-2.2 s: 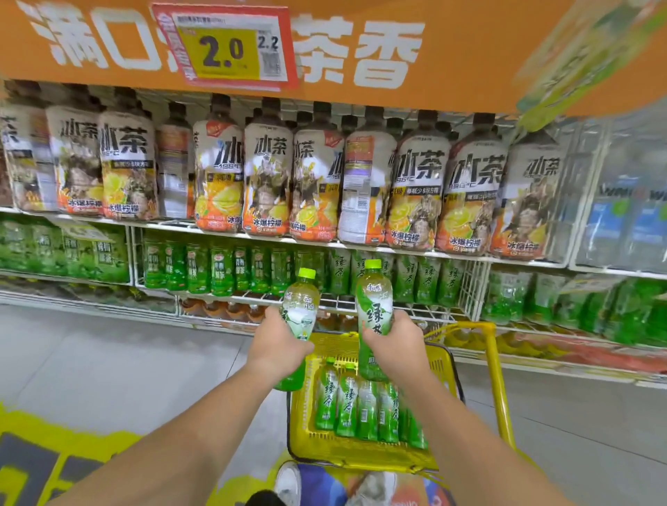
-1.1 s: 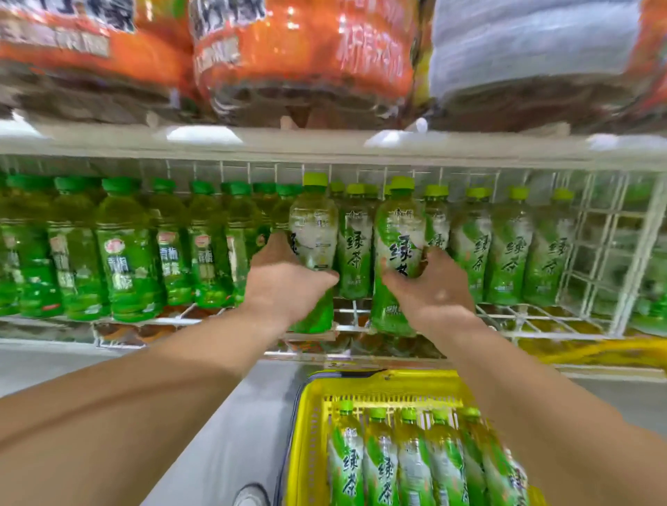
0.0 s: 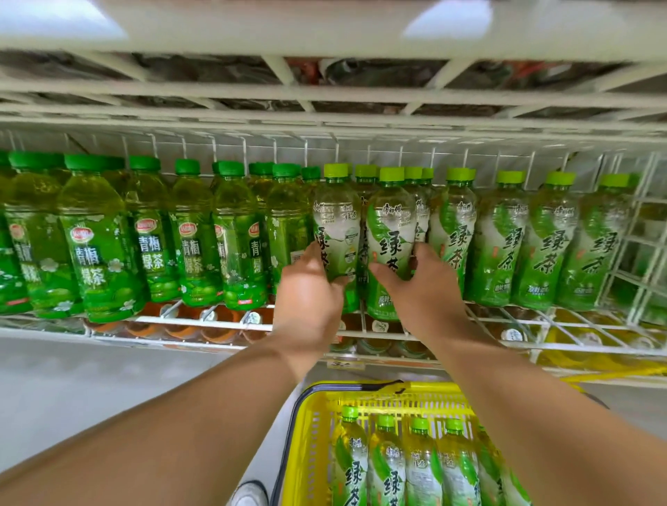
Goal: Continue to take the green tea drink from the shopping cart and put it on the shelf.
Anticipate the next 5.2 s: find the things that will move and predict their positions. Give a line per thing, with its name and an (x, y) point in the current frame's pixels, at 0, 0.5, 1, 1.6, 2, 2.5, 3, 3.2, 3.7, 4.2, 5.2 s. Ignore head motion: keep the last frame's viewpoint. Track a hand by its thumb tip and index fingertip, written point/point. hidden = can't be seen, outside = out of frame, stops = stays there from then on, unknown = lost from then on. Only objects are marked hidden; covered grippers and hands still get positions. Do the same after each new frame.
green tea bottle: (390, 243) (388, 242) (389, 241) (375, 246) stops
green tea bottle: (350, 461) (350, 461) (350, 461) (350, 461) (350, 461) (350, 461) (350, 461) (350, 461) (350, 461) (350, 461) (354, 484)
green tea bottle: (515, 486) (515, 486) (515, 486) (515, 486) (515, 486) (515, 486) (515, 486) (515, 486) (515, 486) (515, 486) outside
left hand: (345, 271)/(320, 247) (339, 273)/(318, 276) (338, 286)/(314, 276) (323, 348)/(315, 263) (313, 379)/(287, 261) (363, 442)/(339, 302) outside/(485, 488) outside outside outside/(359, 475) outside
right hand: (370, 258)/(403, 250) (373, 279)/(392, 283) (375, 286)/(404, 281) (375, 335)/(408, 269) (391, 372)/(445, 281) (479, 475)/(539, 347) outside outside outside outside outside

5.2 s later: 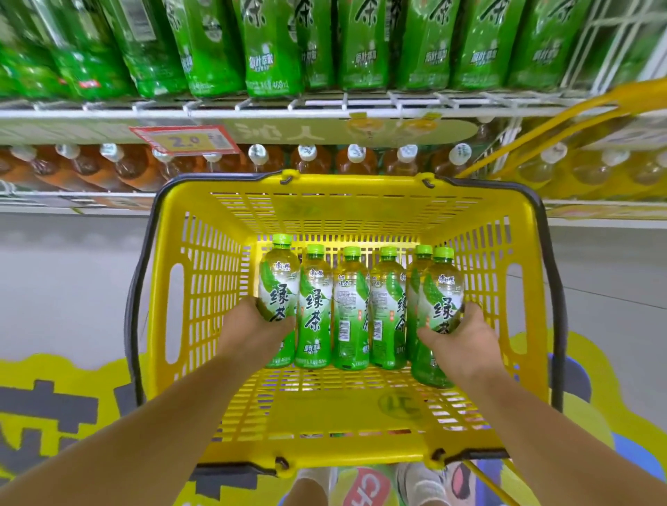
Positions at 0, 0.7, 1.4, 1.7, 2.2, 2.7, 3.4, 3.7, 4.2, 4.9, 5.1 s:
green tea bottle: (278, 302) (351, 315) hidden hidden hidden outside outside outside outside outside outside
green tea bottle: (439, 316) (434, 308) hidden hidden hidden outside outside outside outside outside outside
left hand: (293, 318)/(275, 319) (368, 351)/(347, 321) unknown

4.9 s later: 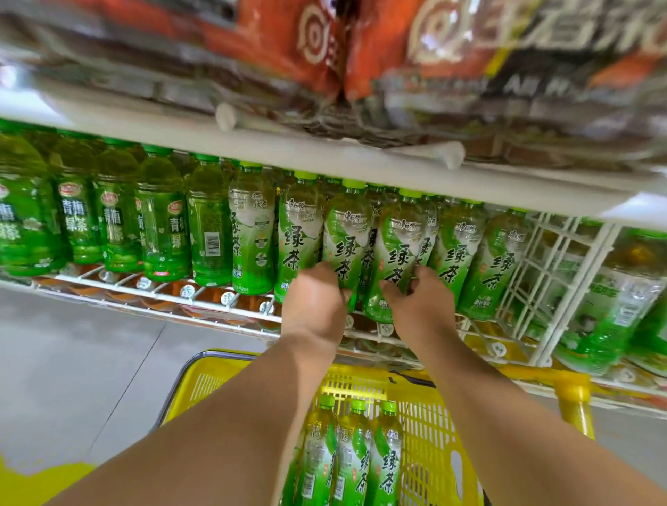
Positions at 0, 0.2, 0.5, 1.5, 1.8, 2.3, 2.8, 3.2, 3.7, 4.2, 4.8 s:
left hand: (348, 284)/(328, 281) (348, 287)/(326, 283) (350, 285)/(325, 280) (245, 292)/(226, 250) (247, 254)/(224, 248) (267, 252)/(233, 264) (258, 262)/(228, 248) (257, 332)/(244, 266) (242, 415)/(242, 331) outside/(261, 461) outside/(266, 465)
right hand: (385, 277)/(404, 274) (381, 279)/(406, 275) (380, 282)/(409, 271) (317, 345)/(346, 286) (312, 364)/(341, 301) (309, 339)/(335, 273) (316, 345)/(343, 280) (309, 341)/(342, 281) (304, 400)/(359, 344) outside outside/(352, 492)

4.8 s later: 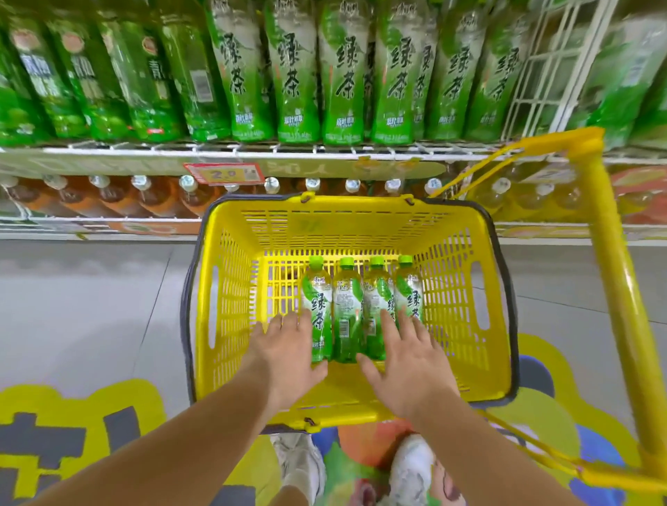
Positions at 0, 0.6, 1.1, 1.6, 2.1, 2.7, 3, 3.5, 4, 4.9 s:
green tea bottle: (316, 309) (318, 310) (311, 309) (315, 308) (335, 294) (398, 188) (431, 106) (518, 36) (485, 42) (461, 45)
green tea bottle: (377, 306) (378, 308) (371, 310) (377, 308) (416, 296) (568, 211) (643, 115) (618, 45) (569, 39) (501, 67)
left hand: (329, 356)/(304, 301) (333, 321)/(297, 304) (327, 324)/(299, 311) (333, 326)/(304, 313) (360, 320)/(322, 300) (457, 268)/(358, 211) (499, 187)/(386, 143) (551, 83)/(493, 69) (512, 60)/(451, 62) (476, 82)/(429, 52)
right hand: (360, 349)/(387, 303) (375, 321)/(388, 315) (365, 320)/(382, 314) (367, 321)/(383, 309) (404, 320)/(429, 310) (541, 249)/(608, 232) (617, 149)/outside (616, 50)/(655, 52) (555, 42)/(592, 48) (488, 81)/(507, 80)

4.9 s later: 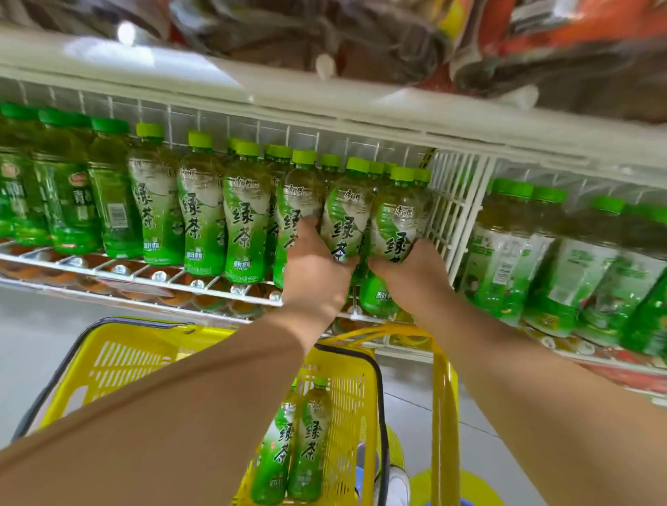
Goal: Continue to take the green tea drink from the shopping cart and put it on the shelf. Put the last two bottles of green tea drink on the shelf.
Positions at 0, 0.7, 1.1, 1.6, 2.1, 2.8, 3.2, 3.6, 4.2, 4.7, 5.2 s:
green tea bottle: (344, 224) (348, 224) (343, 222) (344, 224) (346, 225) (354, 249) stops
green tea bottle: (390, 241) (390, 237) (390, 235) (389, 235) (391, 235) (398, 255) stops
left hand: (360, 255)/(320, 221) (356, 258)/(323, 233) (357, 253)/(331, 266) (355, 266)/(331, 261) (356, 270)/(330, 266) (318, 329)/(308, 264) (293, 395)/(253, 288) (179, 502)/(151, 349) outside/(205, 437) outside/(249, 431) (287, 463)/(268, 436)
right hand: (370, 256)/(392, 255) (370, 251)/(397, 252) (369, 268)/(396, 269) (368, 270)/(396, 277) (366, 275)/(393, 292) (350, 314)/(382, 264) (350, 367)/(383, 279) (275, 485)/(345, 366) outside/(311, 466) (283, 481)/(317, 440) (300, 448)/(321, 446)

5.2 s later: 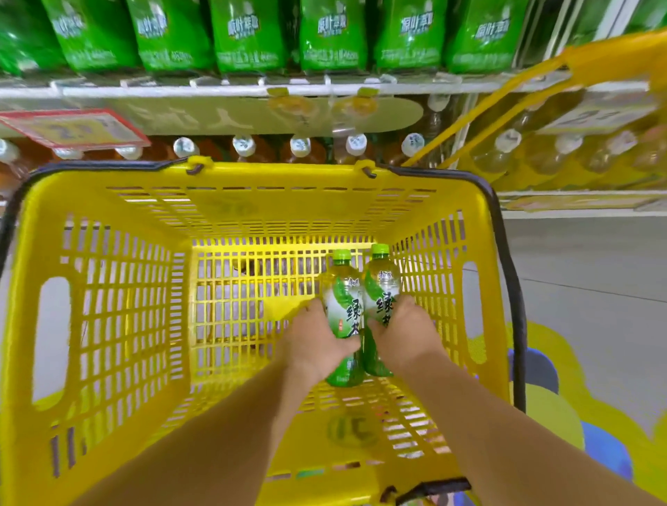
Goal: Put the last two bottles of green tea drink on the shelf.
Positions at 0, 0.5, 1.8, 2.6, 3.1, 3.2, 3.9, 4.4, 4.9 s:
green tea bottle: (342, 317) (321, 312) hidden hidden hidden hidden outside outside outside
green tea bottle: (380, 309) (376, 311) hidden hidden hidden hidden outside outside outside
left hand: (360, 337)/(329, 315) (336, 329)/(321, 316) unknown
right hand: (374, 317)/(396, 311) (358, 319)/(381, 317) unknown

